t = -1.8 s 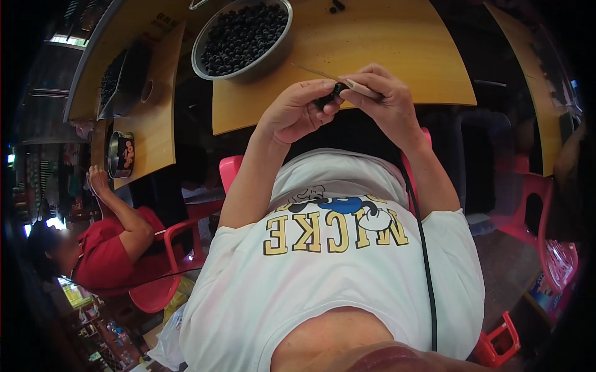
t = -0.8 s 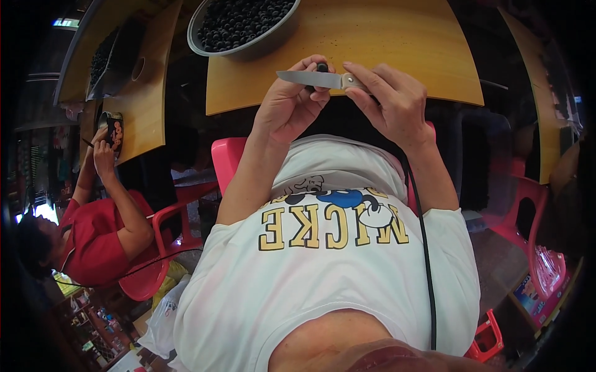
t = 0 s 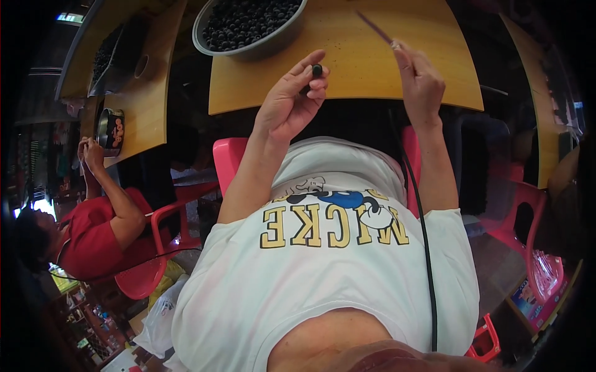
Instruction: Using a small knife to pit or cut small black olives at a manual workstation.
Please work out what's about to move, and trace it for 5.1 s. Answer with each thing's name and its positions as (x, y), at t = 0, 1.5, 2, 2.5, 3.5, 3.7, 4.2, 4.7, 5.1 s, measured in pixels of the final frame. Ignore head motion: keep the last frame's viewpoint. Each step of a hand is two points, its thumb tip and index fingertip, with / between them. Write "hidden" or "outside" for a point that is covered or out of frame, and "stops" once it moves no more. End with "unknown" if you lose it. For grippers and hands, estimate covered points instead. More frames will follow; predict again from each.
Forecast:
small knife with pale handle: (390, 41) (390, 44) (387, 45) (384, 48) (380, 50) (382, 51) (383, 49) (384, 50) (389, 50)
left hand: (306, 67)/(315, 61) outside outside outside (247, 1)/(250, 4) outside (263, 9)/(264, 1) (282, 12)/(284, 4) (342, 61)/(352, 49)
right hand: (399, 53)/(399, 44) (401, 53)/(396, 48) (397, 54)/(395, 50) (393, 55)/(391, 51) (390, 55)/(389, 52) (391, 58)/(389, 55) (394, 56)/(392, 52) (394, 56)/(392, 52) (388, 60)/(378, 51)

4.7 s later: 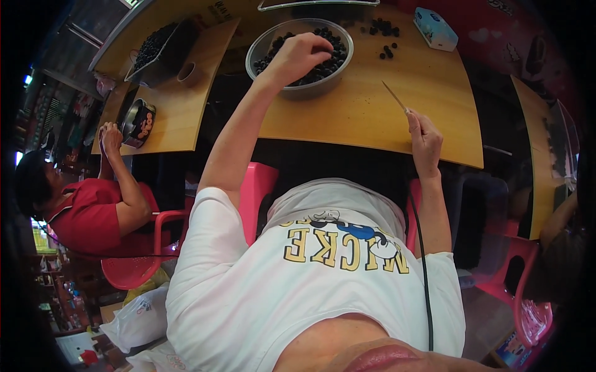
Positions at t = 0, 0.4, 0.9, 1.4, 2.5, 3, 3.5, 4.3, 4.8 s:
small knife with pale handle: (404, 108) (409, 109) (387, 117) (370, 135) (372, 129) (372, 128) (409, 101) (404, 104) (390, 112)
black olive: hidden (377, 122) (384, 123) (366, 109) (363, 116) (362, 117) (358, 125) hidden hidden
left hand: (327, 60)/(330, 52) (371, 114)/(379, 104) (374, 119)/(379, 117) (357, 106)/(365, 103) (352, 113)/(354, 112) (350, 115)/(356, 112) (352, 118)/(364, 116) (305, 64)/(303, 54) (333, 87)/(349, 82)
right hand: (412, 114)/(410, 110) (407, 117)/(400, 109) (387, 130)/(389, 122) (376, 147)/(383, 125) (381, 138)/(386, 120) (380, 137)/(384, 119) (415, 112)/(416, 106) (411, 112)/(412, 107) (400, 123)/(399, 114)

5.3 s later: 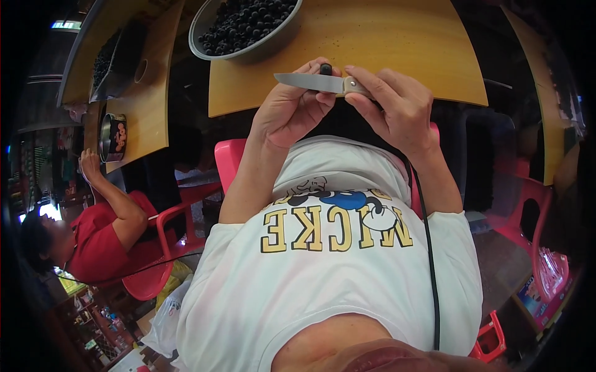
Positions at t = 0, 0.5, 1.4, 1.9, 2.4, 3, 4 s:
small knife with pale handle: (336, 85) (337, 85) (362, 57) (339, 79) (334, 108) (335, 88) (393, 34)
black olive: (325, 70) (323, 73) (325, 70) (335, 86) (339, 76) (327, 75) (223, 50)
left hand: (307, 64)/(321, 63) (309, 71)/(318, 63) (309, 71)/(322, 61) (325, 84)/(329, 71) (327, 76)/(338, 67) (312, 76)/(323, 65) (216, 28)/(227, 25)
right hand: (351, 95)/(353, 69) (351, 93)/(353, 68) (372, 71)/(369, 59) (350, 90)/(350, 70) (354, 97)/(351, 83) (347, 98)/(353, 73) (411, 41)/(382, 44)

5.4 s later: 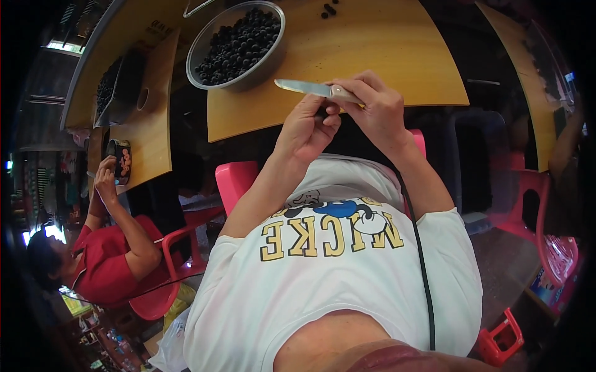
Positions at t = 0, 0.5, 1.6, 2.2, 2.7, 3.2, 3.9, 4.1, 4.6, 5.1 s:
small knife with pale handle: (327, 91) (325, 126) (362, 57) (362, 60) (371, 52) (379, 53) (372, 54) (370, 55) (366, 57) (341, 75)
black olive: (323, 110) (324, 93) (304, 101) (254, 70) outside hidden hidden hidden hidden hidden
black olive: hidden hidden hidden hidden hidden hidden hidden hidden (239, 34) (311, 78)
left hand: (318, 87)/(327, 88) (314, 90)/(322, 85) (294, 96)/(307, 89) (244, 62)/(251, 62) outside (246, 24)/(246, 21) (247, 45)/(252, 34) (251, 45)/(252, 38) (245, 36)/(244, 28) (304, 82)/(307, 70)
right hand: (341, 98)/(340, 81) (338, 113)/(336, 99) (371, 65)/(374, 60) (371, 67)/(371, 64) (384, 61)/(382, 57) (388, 60)/(385, 57) (382, 62)/(378, 59) (380, 63)/(378, 59) (374, 65)/(371, 62) (355, 83)/(352, 71)

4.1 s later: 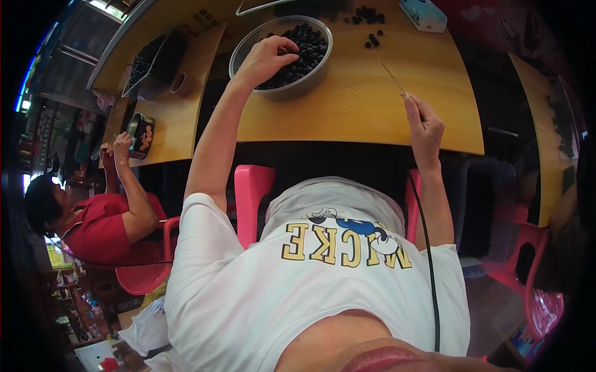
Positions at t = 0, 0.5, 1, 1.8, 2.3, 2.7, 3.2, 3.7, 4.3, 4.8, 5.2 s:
small knife with pale handle: (401, 90) (397, 91) (372, 105) (355, 124) (399, 91) (394, 92) (387, 94) (386, 95) (441, 84) (435, 82) (422, 84)
black olive: hidden (287, 45) (344, 101) (345, 111) (338, 115) (306, 91) hidden hidden hidden hidden hidden
black olive: hidden hidden hidden hidden hidden hidden hidden (295, 68) (378, 39) hidden hidden
left hand: (294, 57)/(296, 50) (292, 49)/(292, 41) (337, 104)/(342, 93) (330, 111)/(340, 104) (329, 115)/(338, 104) (294, 84)/(307, 82) (286, 64)/(281, 57) (280, 68)/(294, 58) (378, 37)/(379, 42) (371, 37)/(377, 35) (298, 39)/(300, 36)
right hand: (409, 100)/(408, 95) (403, 100)/(401, 97) (383, 114)/(383, 102) (367, 133)/(371, 115) (400, 103)/(405, 95) (400, 102)/(402, 96) (392, 103)/(395, 97) (391, 103)/(394, 98) (443, 93)/(433, 85) (441, 93)/(428, 86) (428, 95)/(417, 87)

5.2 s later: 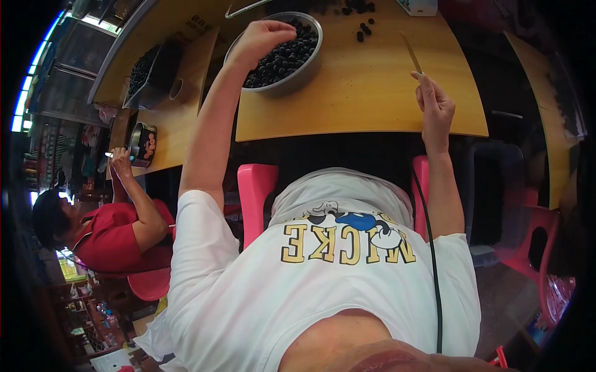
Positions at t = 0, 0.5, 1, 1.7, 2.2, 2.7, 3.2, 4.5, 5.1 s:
small knife with pale handle: (418, 69) (417, 69) (414, 71) (412, 74) (366, 102) (351, 116) (350, 116) (347, 134) (387, 90)
pair of black olives: hidden hidden hidden (316, 82) (335, 109) (338, 108) (338, 108) (352, 116) (333, 108)
left hand: (290, 35)/(292, 32) (293, 45)/(289, 42) (301, 52)/(300, 40) (307, 74)/(324, 65) (328, 99)/(338, 96) (328, 104)/(339, 101) (326, 106)/(336, 103) (342, 113)/(349, 106) (323, 106)/(334, 95)
right hand: (426, 79)/(414, 73) (423, 79)/(413, 74) (420, 79)/(410, 76) (416, 80)/(406, 76) (378, 110)/(380, 94) (361, 126)/(365, 104) (361, 125)/(365, 106) (363, 125)/(357, 114) (381, 99)/(383, 91)

